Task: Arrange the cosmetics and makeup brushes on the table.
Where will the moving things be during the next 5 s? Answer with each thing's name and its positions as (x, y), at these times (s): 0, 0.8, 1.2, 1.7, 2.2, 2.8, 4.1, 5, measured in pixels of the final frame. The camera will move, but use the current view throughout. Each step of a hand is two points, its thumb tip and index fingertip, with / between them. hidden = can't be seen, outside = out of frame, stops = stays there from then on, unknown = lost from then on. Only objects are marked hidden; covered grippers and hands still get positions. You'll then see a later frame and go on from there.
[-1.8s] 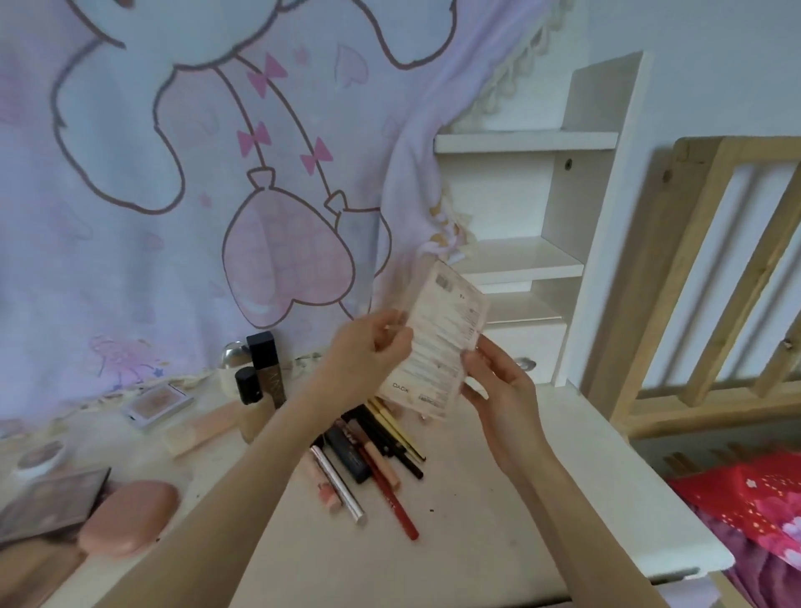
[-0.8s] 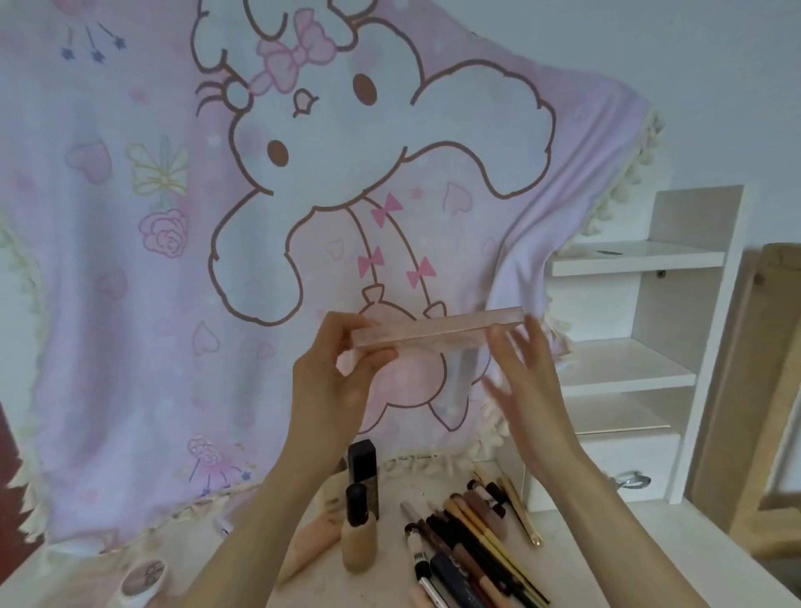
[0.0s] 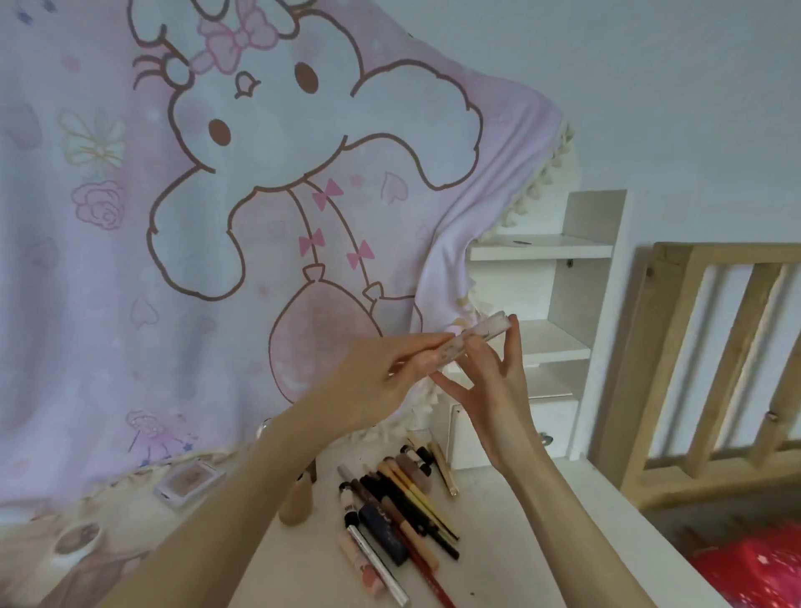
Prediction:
clear false eyelash case: (466, 341) (528, 501) (542, 516) (530, 519) (532, 521) (532, 521) hidden hidden
left hand: (447, 347)/(470, 330) (506, 404)/(515, 408) (517, 412)/(525, 415) (516, 407)/(515, 408) (517, 479)/(513, 445) outside/(121, 604) outside (44, 582)/(32, 493)
right hand: (458, 335)/(500, 306) (576, 540)/(570, 488) (572, 551)/(576, 483) (567, 538)/(580, 489) (552, 522)/(562, 470) outside/(216, 547) outside/(95, 587) (59, 530)/(28, 544)

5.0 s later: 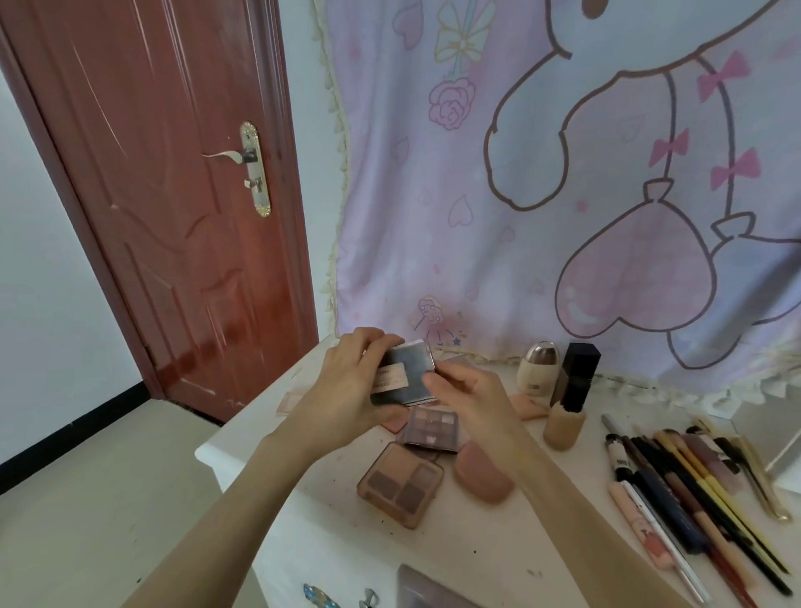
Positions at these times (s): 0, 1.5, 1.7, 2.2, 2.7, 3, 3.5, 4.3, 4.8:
silver and black mirrored powder compact: (400, 374) (392, 383) (396, 376) (383, 340) (396, 331) (399, 335) (368, 332) stops
left hand: (406, 405)/(404, 340) (376, 379)/(398, 354) (381, 367)/(401, 349) (380, 298)/(392, 301) (375, 298)/(388, 293) (338, 332)/(355, 322) (344, 313)/(356, 306) (338, 323)/(360, 303) (347, 323)/(343, 306)
right hand: (421, 374)/(412, 376) (400, 397)/(413, 365) (400, 392)/(414, 351) (397, 348)/(398, 326) (422, 312)/(414, 314) (427, 319)/(419, 328) (396, 320)/(391, 328) (390, 328)/(386, 332) (397, 330)/(395, 329)

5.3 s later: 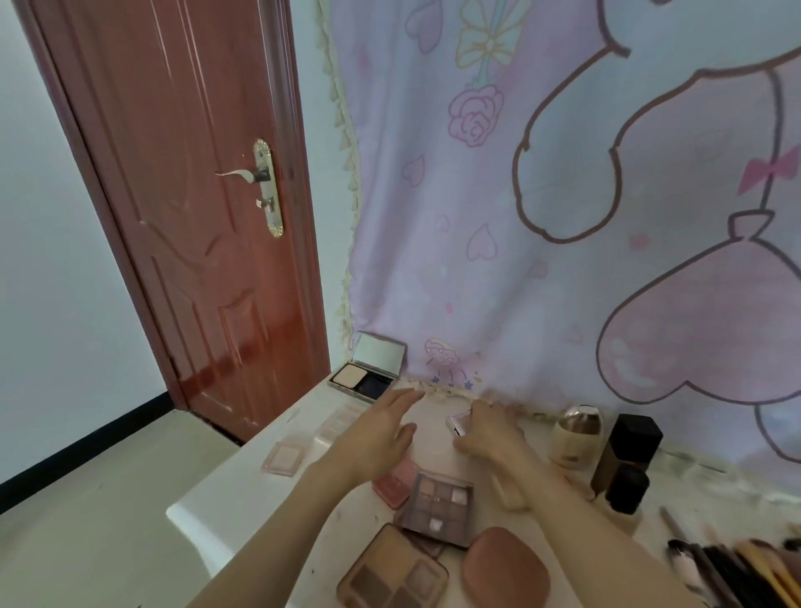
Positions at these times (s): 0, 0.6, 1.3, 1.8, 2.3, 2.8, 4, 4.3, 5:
small square silver contour compact: (461, 427) (479, 377) (557, 370) (490, 371) (494, 353) (475, 374) (416, 395) (411, 396) (406, 395)
left hand: (415, 418)/(423, 381) (498, 421)/(480, 336) (553, 419)/(577, 331) (490, 385)/(544, 342) (467, 370)/(522, 343) (453, 367)/(492, 359) (417, 345)/(438, 345) stops
right hand: (458, 441)/(473, 413) (480, 374)/(460, 371) (578, 349)/(520, 366) (524, 332)/(475, 333) (507, 329)/(473, 332) (499, 343)/(459, 343) (432, 394)/(426, 389) (433, 397)/(424, 395) (413, 413)/(422, 389)

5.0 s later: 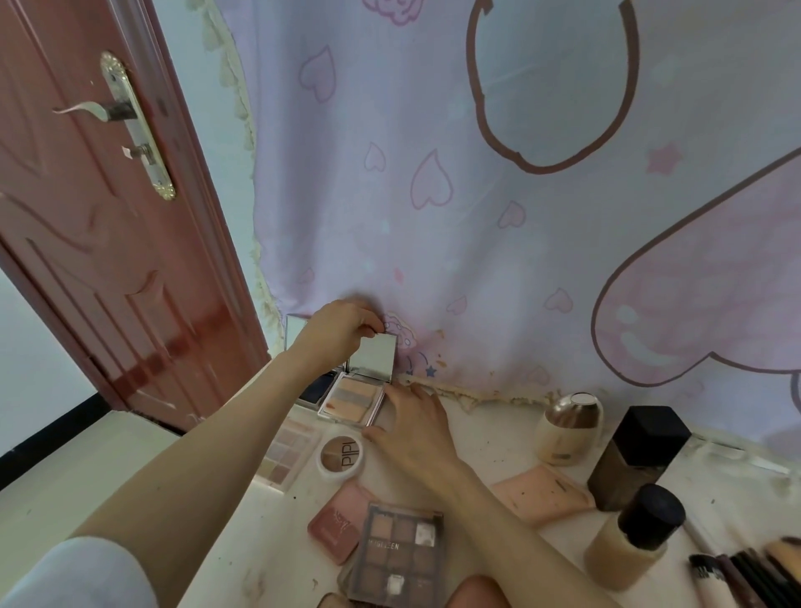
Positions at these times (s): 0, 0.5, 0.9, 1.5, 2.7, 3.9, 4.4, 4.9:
nine-pan brown eyeshadow palette: (398, 554) (398, 554) (398, 554) (397, 553) (377, 589) (402, 513) (418, 426) (424, 431)
left hand: (364, 325)/(382, 327) (369, 328)/(379, 330) (365, 344)/(383, 326) (359, 455)/(373, 414) (379, 596)/(369, 503) (370, 502)/(358, 460) (431, 452)/(384, 402) (441, 447)/(394, 388)
right hand: (364, 418)/(374, 382) (353, 423)/(381, 371) (359, 423)/(383, 370) (384, 540)/(393, 475) (405, 593)/(395, 523) (452, 382)/(429, 422) (452, 366)/(438, 363) (457, 367)/(441, 372)

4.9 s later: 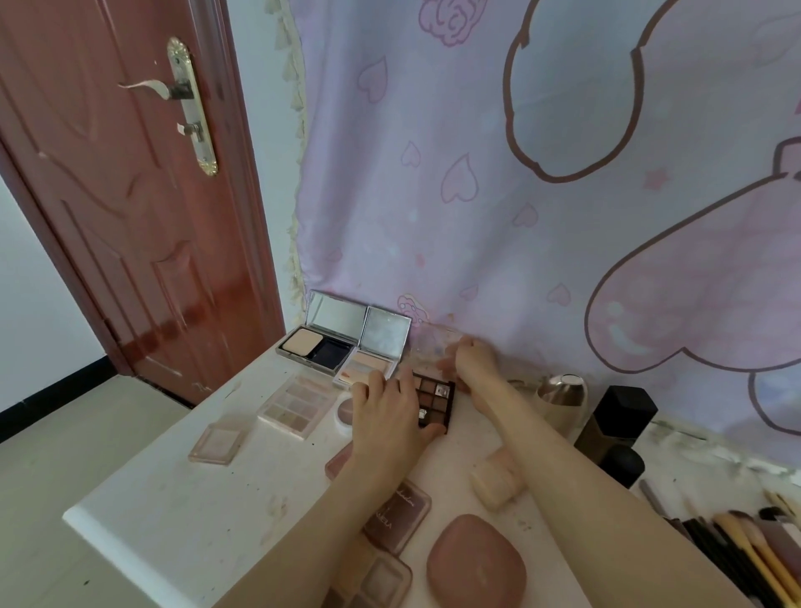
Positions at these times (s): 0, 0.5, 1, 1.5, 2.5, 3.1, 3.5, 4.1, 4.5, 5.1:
pale pastel palette with clear lid: (298, 406) (298, 406) (298, 406) (304, 405) (314, 459) (367, 479) (332, 493) (259, 443) (279, 403) (265, 380)
left hand: (443, 414)/(406, 360) (427, 405)/(401, 367) (406, 393)/(394, 355) (314, 414)/(291, 378) (328, 515)/(319, 437) (355, 520)/(371, 450) (296, 399)/(311, 415) (306, 324)/(285, 329) (290, 411)/(240, 361) (282, 399)/(226, 352)
right hand: (462, 349)/(447, 352) (456, 358)/(443, 359) (450, 359)/(447, 358) (330, 441)/(332, 402) (337, 439)/(316, 422) (376, 462)/(364, 412) (360, 450)/(332, 443) (295, 392)/(278, 394) (315, 372)/(308, 371) (302, 368)/(289, 360)

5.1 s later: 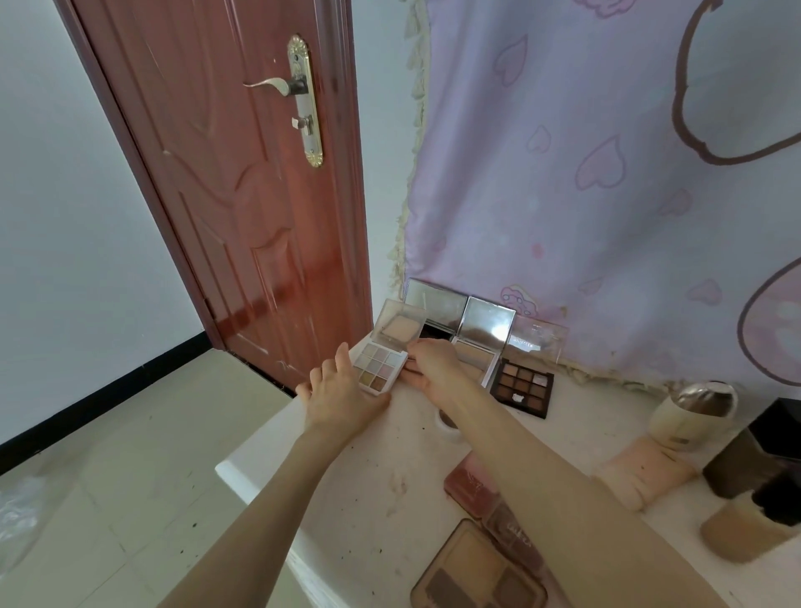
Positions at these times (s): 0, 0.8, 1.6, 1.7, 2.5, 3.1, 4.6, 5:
small pink blush compact: (472, 484) (472, 484) (469, 470) (469, 467) (496, 467) (514, 460) (422, 390) (415, 389)
left hand: (389, 382)/(338, 335) (397, 399)/(370, 350) (476, 495)/(459, 449) (474, 495)/(459, 447) (519, 524)/(500, 410) (528, 491)/(530, 409) (414, 375)/(400, 344) (420, 406)/(392, 370)
right hand: (407, 354)/(397, 346) (458, 388)/(444, 380) (480, 461)/(469, 434) (482, 453)/(469, 428) (521, 457)/(479, 448) (527, 457)/(481, 437) (449, 376)/(442, 380) (448, 376)/(437, 382)

